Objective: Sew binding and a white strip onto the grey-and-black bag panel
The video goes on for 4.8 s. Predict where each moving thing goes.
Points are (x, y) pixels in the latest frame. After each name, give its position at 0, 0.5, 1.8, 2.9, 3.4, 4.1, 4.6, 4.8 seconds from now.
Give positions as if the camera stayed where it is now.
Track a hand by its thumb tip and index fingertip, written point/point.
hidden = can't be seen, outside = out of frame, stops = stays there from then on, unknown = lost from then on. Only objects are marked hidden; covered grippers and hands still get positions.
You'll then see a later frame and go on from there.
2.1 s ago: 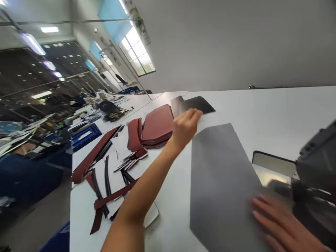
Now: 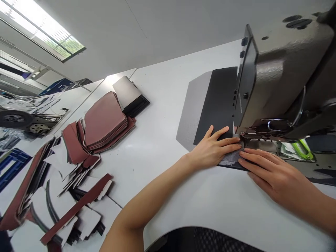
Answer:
grey fabric panel: (202, 118) (201, 117) (198, 119) (198, 119) (199, 119) (199, 120) (201, 114) (203, 109)
black rectangular panel: (219, 109) (218, 110) (216, 115) (215, 117) (216, 117) (215, 116) (216, 109) (217, 103)
left hand: (224, 151)/(238, 147) (224, 151)/(239, 143) (222, 156)/(223, 137) (231, 163)/(227, 158) (230, 158)/(235, 158) (229, 160)/(241, 158) (226, 150)/(242, 152) (226, 141)/(240, 145)
right hand: (251, 172)/(239, 163) (259, 171)/(245, 164) (246, 157)/(237, 153) (248, 161)/(247, 163) (242, 151)/(249, 157) (256, 163)/(242, 159) (259, 158)/(243, 153) (257, 153)/(242, 147)

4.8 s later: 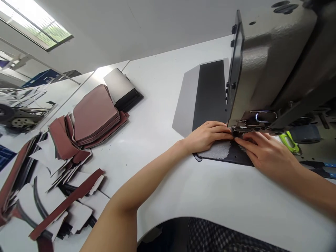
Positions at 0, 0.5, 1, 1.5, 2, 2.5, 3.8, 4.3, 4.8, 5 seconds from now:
grey fabric panel: (197, 104) (197, 100) (198, 101) (176, 161) (182, 191) (182, 193) (191, 199) (186, 189) (187, 193) (178, 184)
black rectangular panel: (211, 98) (212, 95) (212, 96) (177, 140) (180, 167) (177, 166) (181, 172) (186, 170) (178, 168) (177, 161)
left hand: (219, 136)/(233, 140) (222, 133)/(232, 136) (221, 132)/(232, 136) (219, 158)/(230, 153) (229, 172)/(235, 158) (234, 181)/(237, 161) (236, 179)/(237, 160) (173, 175)/(161, 156) (223, 181)/(226, 165) (219, 179)/(224, 165)
right hand: (248, 148)/(234, 142) (248, 148)/(235, 142) (251, 150)/(237, 145) (260, 164)/(248, 157) (255, 179)/(251, 173) (251, 178)/(246, 174) unknown

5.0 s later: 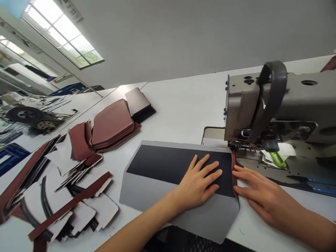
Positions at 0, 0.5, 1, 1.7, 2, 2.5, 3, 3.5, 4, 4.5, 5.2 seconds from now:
grey fabric panel: (181, 189) (184, 179) (187, 165) (188, 160) (187, 160) (186, 160) (183, 161) (183, 159) (185, 150) (186, 148) (184, 182)
black rectangular panel: (181, 168) (182, 160) (185, 148) (186, 144) (185, 144) (184, 144) (185, 146) (185, 144) (186, 136) (186, 134) (176, 164)
left hand: (218, 188)/(223, 175) (218, 179)/(226, 173) (221, 165)/(228, 161) (224, 162)/(233, 162) (238, 178)/(230, 169) (226, 165)/(228, 166) (225, 170)/(234, 171) (221, 169)/(231, 171) (220, 155)/(229, 157) (221, 153)/(230, 154) (224, 159)/(234, 155)
right hand: (251, 192)/(236, 192) (250, 184)/(235, 185) (245, 167)/(233, 167) (244, 166)/(233, 165) (242, 168)/(233, 167) (236, 162)/(236, 168) (235, 160)/(236, 162) (247, 172)/(233, 167) (246, 160)/(233, 153) (246, 164)/(237, 159) (239, 172)/(236, 173)

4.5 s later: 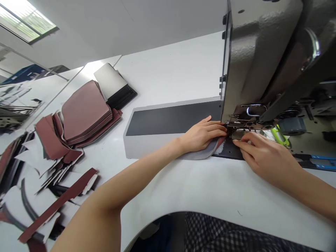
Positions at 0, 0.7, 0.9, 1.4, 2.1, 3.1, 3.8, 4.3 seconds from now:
grey fabric panel: (176, 134) (176, 173) (177, 168) (177, 165) (178, 143) (178, 141) (197, 189) (201, 179)
black rectangular panel: (175, 118) (165, 155) (166, 151) (169, 150) (172, 130) (171, 129) (177, 183) (180, 172)
left hand: (217, 137)/(226, 137) (220, 143)/(232, 137) (221, 140)/(232, 137) (223, 154)/(237, 150) (219, 135)/(228, 137) (217, 128)/(226, 130) (228, 141)/(226, 134) (229, 149)/(233, 145)
right hand: (245, 147)/(235, 143) (238, 157)/(233, 157) (236, 152)/(233, 154) (248, 155)/(238, 157) (244, 142)/(231, 137) (244, 141)/(233, 138) (241, 146)/(229, 142) (296, 124)/(294, 126)

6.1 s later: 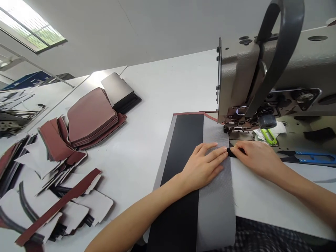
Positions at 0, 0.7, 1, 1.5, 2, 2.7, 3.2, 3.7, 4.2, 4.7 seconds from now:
grey fabric panel: (198, 181) (199, 178) (199, 175) (199, 175) (198, 166) (201, 159) (201, 160) (201, 161) (201, 157) (200, 157)
black rectangular panel: (181, 175) (182, 171) (182, 166) (183, 166) (183, 160) (185, 153) (184, 151) (185, 151) stops
small black webbing loop: (231, 152) (229, 150) (231, 143) (228, 142) (225, 132) hidden hidden hidden hidden hidden
white label strip: hidden hidden hidden hidden hidden hidden (280, 125) (218, 145) (223, 139) (222, 136)
left hand: (222, 167)/(227, 155) (222, 163)/(227, 154) (223, 155)/(227, 148) (223, 155)/(226, 148) (221, 144)/(224, 138) (221, 134)/(222, 130) (220, 137)/(223, 135) (220, 143)/(218, 139) (222, 148)/(224, 143) (221, 145)/(225, 139)
right hand: (233, 148)/(243, 158) (238, 155)/(226, 154) (251, 138)/(246, 138) (245, 152)/(232, 147) (237, 142)/(227, 136) (262, 141)/(255, 140) (281, 124)/(285, 130) (242, 153)/(236, 150) (242, 144)/(229, 143) (240, 143)/(227, 140)

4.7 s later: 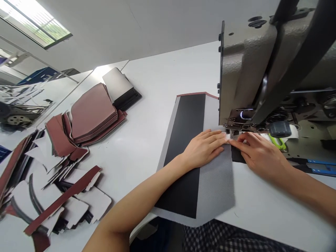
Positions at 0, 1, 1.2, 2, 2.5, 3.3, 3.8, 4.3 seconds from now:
grey fabric panel: (200, 160) (200, 147) (200, 149) (202, 145) (201, 144) (202, 126) (202, 124) (202, 120)
black rectangular panel: (184, 150) (183, 140) (185, 142) (185, 140) (185, 139) (188, 121) (189, 119) (188, 116)
white label strip: (224, 138) (220, 127) stops
small black webbing loop: hidden (293, 171) (259, 202) (233, 139) (235, 140) hidden hidden hidden
left hand: (223, 148)/(227, 141) (233, 162)/(238, 162) (257, 191)/(255, 182) (223, 147)/(227, 139) (224, 152)/(228, 144) (218, 132)/(224, 131) (220, 147)/(225, 140) (225, 153)/(223, 138)
right hand: (243, 146)/(229, 142) (307, 179)/(292, 170) (264, 211)/(256, 209) (237, 135)/(240, 144) (237, 141)/(235, 140) (257, 150)/(242, 145) (249, 158)/(232, 154) (240, 154)/(228, 147)

